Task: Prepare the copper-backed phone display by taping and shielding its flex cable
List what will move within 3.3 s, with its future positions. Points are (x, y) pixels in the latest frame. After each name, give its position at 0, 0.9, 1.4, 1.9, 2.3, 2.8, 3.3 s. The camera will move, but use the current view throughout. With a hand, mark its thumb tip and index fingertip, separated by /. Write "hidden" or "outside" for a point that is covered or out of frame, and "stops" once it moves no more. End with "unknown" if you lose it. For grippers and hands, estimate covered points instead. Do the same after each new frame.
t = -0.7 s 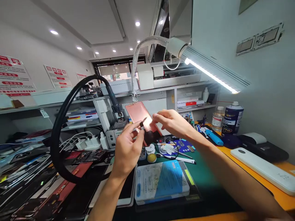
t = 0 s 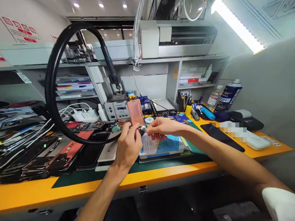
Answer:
copper-backed phone display with flex cable: (136, 118) (130, 133) (123, 139) (124, 139) (124, 139) (126, 137) (130, 131)
left hand: (137, 130)/(140, 124) (137, 148)/(138, 138) (128, 154)/(127, 141) (126, 148)/(106, 131) (135, 154)/(133, 142) (136, 151)/(135, 133) (140, 144)/(138, 132)
right hand: (145, 133)/(152, 137) (142, 136)/(148, 140) (147, 141)/(154, 144) (148, 142)/(154, 146) (149, 142)/(153, 146) (153, 142)/(158, 146) (156, 141)/(161, 145)

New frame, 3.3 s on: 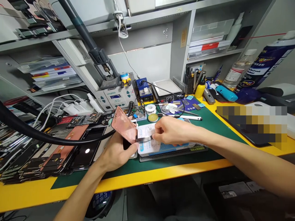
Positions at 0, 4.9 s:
copper-backed phone display with flex cable: (125, 126) (127, 137)
right hand: (158, 137)/(165, 141) (156, 140)/(156, 143)

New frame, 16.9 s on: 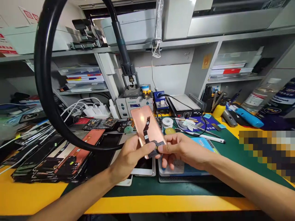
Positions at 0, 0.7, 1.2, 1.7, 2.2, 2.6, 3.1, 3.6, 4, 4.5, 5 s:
copper-backed phone display with flex cable: (148, 131) (149, 132) (148, 136) (149, 134) (146, 135) (146, 136) (147, 136) (159, 131) (169, 144) stops
left hand: (154, 141)/(157, 144) (149, 137)/(155, 152) (142, 127)/(154, 134) (146, 132)/(149, 143) (144, 135)/(152, 147) (142, 133)/(149, 145) (140, 129)/(150, 141) (158, 151)/(160, 157) (166, 164)/(163, 176) (165, 163)/(164, 174) (166, 164)/(164, 174)
right hand: (157, 151)/(158, 155) (155, 156)/(160, 161) (155, 162)/(160, 166) (156, 159)/(159, 163) (156, 161)/(158, 164) (156, 161)/(158, 167) (156, 160)/(158, 163) (158, 150)/(160, 148) (163, 138)/(164, 143) (166, 138)/(165, 146) (165, 136)/(161, 144)

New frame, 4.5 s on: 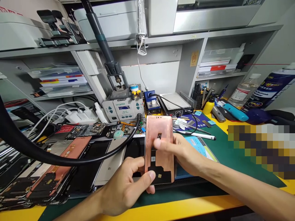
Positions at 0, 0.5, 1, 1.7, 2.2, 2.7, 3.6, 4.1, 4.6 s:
copper-backed phone display with flex cable: (159, 149) (159, 149) (162, 153) (169, 156) outside outside (77, 193) (87, 169) (88, 170)
left hand: (156, 171)/(155, 183) (156, 172)/(156, 182) (155, 171)/(156, 184) (153, 161)/(174, 172) outside outside (92, 208)/(69, 188) (86, 194)/(81, 186) (81, 203)/(82, 184)
right hand: (155, 144)/(155, 152) (154, 141)/(152, 149) (157, 134)/(155, 141) (166, 132)/(158, 150) (156, 155)/(161, 179) (151, 167)/(158, 179) (154, 171)/(159, 184) stops

